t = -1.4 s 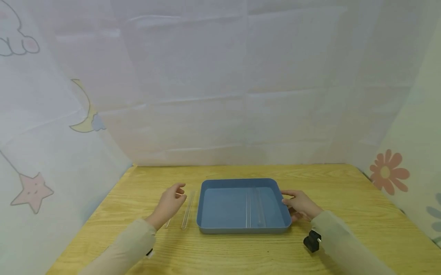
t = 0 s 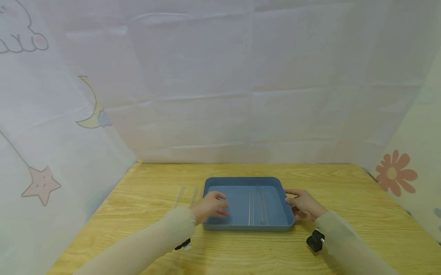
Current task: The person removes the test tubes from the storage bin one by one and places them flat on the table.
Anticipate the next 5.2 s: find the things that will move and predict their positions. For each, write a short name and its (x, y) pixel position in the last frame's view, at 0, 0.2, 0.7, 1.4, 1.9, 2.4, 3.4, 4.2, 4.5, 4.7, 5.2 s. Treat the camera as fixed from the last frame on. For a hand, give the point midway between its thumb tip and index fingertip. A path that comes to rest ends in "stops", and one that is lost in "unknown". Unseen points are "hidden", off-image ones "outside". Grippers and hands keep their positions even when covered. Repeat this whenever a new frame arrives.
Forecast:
clear glass test tube: (251, 206) (251, 206) (251, 206) (251, 206) (251, 206) (252, 206) (250, 206) (242, 199) (237, 201) (233, 201) (228, 200)
left hand: (232, 203) (235, 204) (242, 206) (251, 208) (254, 208) (257, 206) (257, 210) (249, 204) (243, 201) (240, 200) (234, 200)

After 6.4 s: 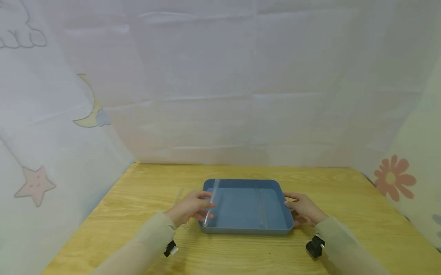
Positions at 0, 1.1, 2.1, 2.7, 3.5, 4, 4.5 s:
clear glass test tube: (212, 203) (198, 204) (188, 204) (180, 206) (174, 206) (169, 206) (165, 205)
left hand: (217, 201) (202, 203) (192, 203) (184, 205) (178, 207) (173, 206) (169, 206)

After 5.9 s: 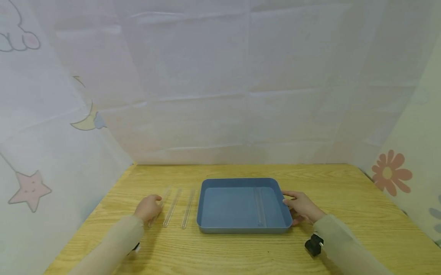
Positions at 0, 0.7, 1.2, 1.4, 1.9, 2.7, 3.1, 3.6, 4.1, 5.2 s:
left hand: (163, 205) (163, 205) (161, 204) (158, 205) (159, 203) (171, 204) (181, 204) (192, 204) (203, 206) (219, 209)

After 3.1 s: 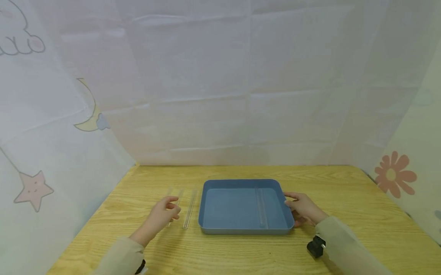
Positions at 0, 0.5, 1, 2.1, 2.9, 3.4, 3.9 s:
left hand: (182, 205) (194, 205) (205, 207) (220, 209) (224, 213) (231, 210) (241, 213)

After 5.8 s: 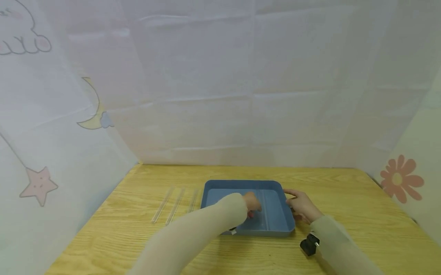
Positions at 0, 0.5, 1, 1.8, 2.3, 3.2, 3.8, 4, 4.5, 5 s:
clear glass test tube: (263, 209) (259, 209) (256, 208) (251, 203) (249, 203) (240, 204) (230, 205) (226, 205) (216, 206) (206, 207)

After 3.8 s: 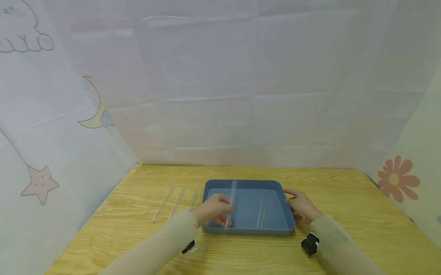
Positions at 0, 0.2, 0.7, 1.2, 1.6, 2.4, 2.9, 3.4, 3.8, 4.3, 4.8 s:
clear glass test tube: (231, 204) (227, 204) (217, 205) (207, 207) (194, 205) (186, 207) (176, 207) (172, 205) (168, 206) (160, 204) (156, 204)
left hand: (237, 208) (233, 208) (223, 209) (211, 210) (199, 209) (189, 210) (180, 209) (176, 208) (172, 209) (164, 206) (160, 205)

